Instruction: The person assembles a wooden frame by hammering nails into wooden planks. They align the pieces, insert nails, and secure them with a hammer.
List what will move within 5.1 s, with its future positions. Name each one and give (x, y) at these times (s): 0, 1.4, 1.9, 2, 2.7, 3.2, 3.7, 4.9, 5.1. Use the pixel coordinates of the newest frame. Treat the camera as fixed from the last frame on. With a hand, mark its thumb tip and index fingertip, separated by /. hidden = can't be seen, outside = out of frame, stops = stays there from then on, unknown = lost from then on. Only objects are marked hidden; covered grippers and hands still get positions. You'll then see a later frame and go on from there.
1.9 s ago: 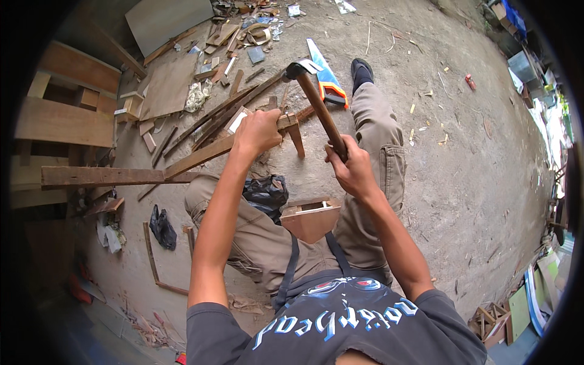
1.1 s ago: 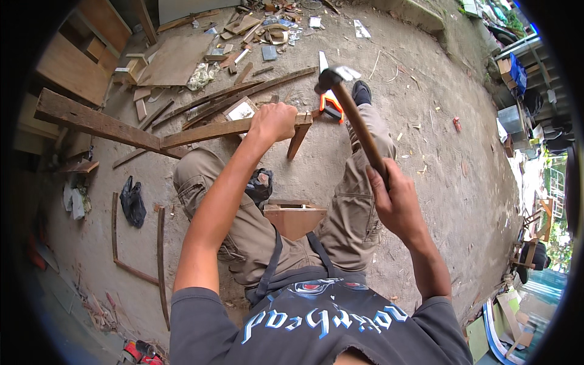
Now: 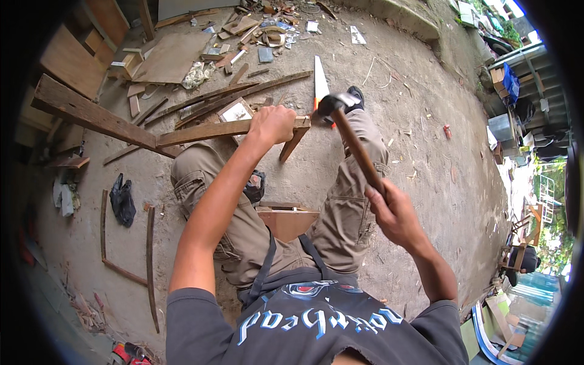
claw hammer with wooden handle: (352, 141) (363, 119) (402, 101) (341, 141) (333, 104) (326, 115) (328, 120) (363, 110) (350, 121)
left hand: (283, 125)/(283, 124) (284, 127)/(284, 127) (282, 126)/(282, 126) (282, 126)/(282, 126) (302, 133)/(298, 114) (300, 136)/(296, 121) (303, 133)/(298, 120) (246, 128)/(246, 120) (252, 132)/(251, 122)
right hand: (370, 188)/(371, 194) (358, 174)/(360, 169) (361, 171)/(368, 168) (345, 185)/(349, 183) (311, 121)/(310, 125) (305, 128)/(297, 128) (304, 129)/(296, 128) (351, 139)/(337, 136) (341, 146)/(331, 152)

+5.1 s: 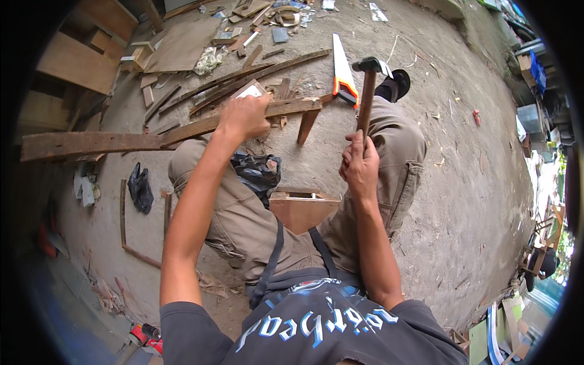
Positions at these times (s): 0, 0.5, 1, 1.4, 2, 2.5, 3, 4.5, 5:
claw hammer with wooden handle: (367, 102) (381, 104) (442, 84) (352, 149) (367, 149) (346, 142) (519, 113) (520, 118) (506, 90)
left hand: (260, 116)/(259, 106) (291, 122)/(270, 112) (270, 116)/(269, 113) (268, 114)/(269, 114) (272, 117)/(272, 113) (270, 116)/(269, 111) (270, 115)/(267, 112) stops
right hand: (357, 131)/(346, 137) (378, 153)/(360, 160) (391, 175)/(370, 165) (368, 196)/(358, 208) (378, 188)/(373, 206) (362, 182)/(359, 193) (452, 202)/(402, 176) (435, 175)/(390, 165) (495, 177)/(448, 171)

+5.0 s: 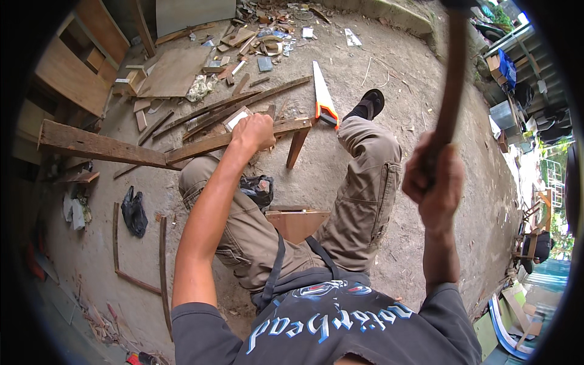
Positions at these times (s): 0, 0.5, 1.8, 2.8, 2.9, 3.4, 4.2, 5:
claw hammer with wooden handle: (451, 87) (324, 182) (346, 158) (340, 168) (335, 149) (283, 164) (293, 163) (303, 179)
wooden frame of joined planks: (233, 138) (235, 138) (241, 145) (230, 142) (216, 138) (180, 184) (190, 154) (218, 127)
left hand: (263, 133)/(262, 132) (263, 132)/(262, 131) (268, 139)/(267, 138) (257, 137)/(260, 129) (242, 136)/(242, 125) (203, 183)/(206, 168) (211, 152)/(215, 135) (243, 120)/(230, 100)
right hand: (453, 147)/(418, 153) (342, 209)/(339, 225) (356, 181)/(348, 197) (324, 197)/(323, 206) (319, 168)/(320, 178) (270, 159)/(262, 172) (288, 164)/(275, 175) (277, 109)/(282, 89)

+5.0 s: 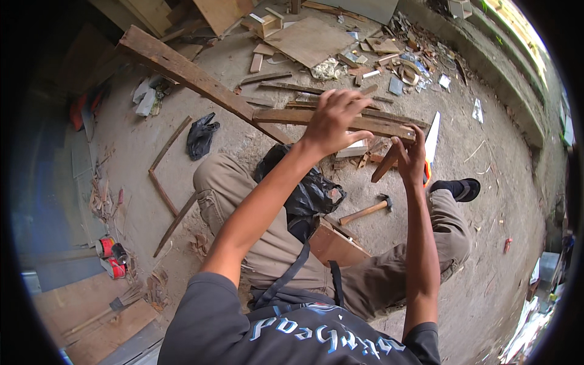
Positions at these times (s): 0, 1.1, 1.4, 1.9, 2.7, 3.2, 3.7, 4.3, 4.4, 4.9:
wooden frame of joined planks: (333, 120) (377, 91) (392, 93) (392, 86) (391, 92) (390, 95) (400, 95) (367, 122) (365, 126) (372, 129)
left hand: (361, 131)/(360, 106) (293, 42)/(298, 57) (334, 46)/(313, 45) (330, 36)/(318, 40) (304, 32)/(298, 40) (312, 39)/(302, 49) (338, 39)/(320, 45) (299, 92)/(293, 89) (301, 95)/(297, 95) (305, 95)/(304, 98)
right hand: (392, 140)/(406, 124) (452, 136)/(447, 138) (449, 137)/(441, 139) (455, 136)/(445, 139) (423, 140)/(435, 133) (426, 138)/(430, 140) (432, 140)/(429, 148) (410, 150)/(419, 148) (405, 156)/(413, 153) (435, 155)/(439, 152)

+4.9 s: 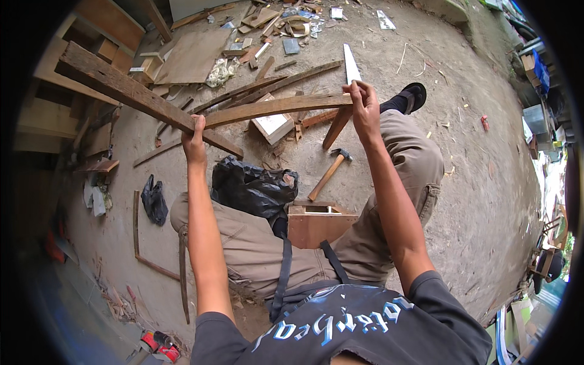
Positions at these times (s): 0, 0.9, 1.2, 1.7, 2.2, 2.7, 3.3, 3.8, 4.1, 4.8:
wooden frame of joined planks: (276, 107) (275, 120) (277, 118) (282, 116) (271, 117) (266, 118) (290, 85) (316, 104) (330, 128) (316, 142)
left hand: (201, 117)/(203, 119) (202, 129)/(203, 128) (200, 128)/(201, 125) (196, 127)/(200, 125) (179, 141)/(195, 123) (227, 136)/(211, 121) (255, 86)/(233, 53) (323, 106)/(306, 79) (334, 133)/(326, 108) (317, 142)/(310, 120)
right hand: (352, 90)/(357, 83) (350, 106)/(347, 111) (357, 114)/(346, 102) (345, 129)/(358, 116) (368, 106)/(370, 80) (347, 97)/(349, 105) (354, 106)/(345, 107) (333, 131)/(337, 133) (339, 157)/(342, 152) (326, 127)/(329, 117)

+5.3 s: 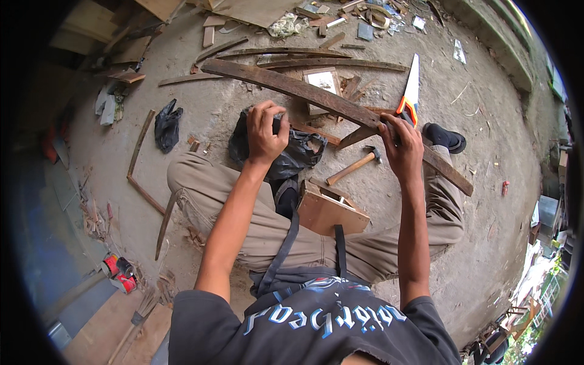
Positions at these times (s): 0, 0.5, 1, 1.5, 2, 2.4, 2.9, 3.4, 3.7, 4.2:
wooden frame of joined planks: (365, 128) (364, 126) (360, 127) (366, 126) (369, 129) (369, 122) (372, 114) (368, 122) stops
small metal nail: hidden hidden hidden hidden hidden hidden (344, 86) (373, 98) (378, 104) (380, 100)
left hand: (291, 117)/(289, 108) (275, 145)/(269, 144) (274, 138)/(267, 138) (264, 147)/(262, 149) (256, 147)/(255, 145) (270, 136)/(270, 131) (346, 96)/(348, 89) (373, 97)/(373, 92) (376, 101)/(374, 96) (378, 99)/(377, 95)
right hand: (381, 126)/(384, 116) (380, 125)/(384, 115) (381, 129)/(385, 119) (383, 127)/(386, 118) (387, 128)/(387, 119) (387, 114)/(386, 107) (386, 102)/(386, 97) (383, 114)/(381, 109) (383, 113)/(382, 109) (382, 106)/(381, 103)

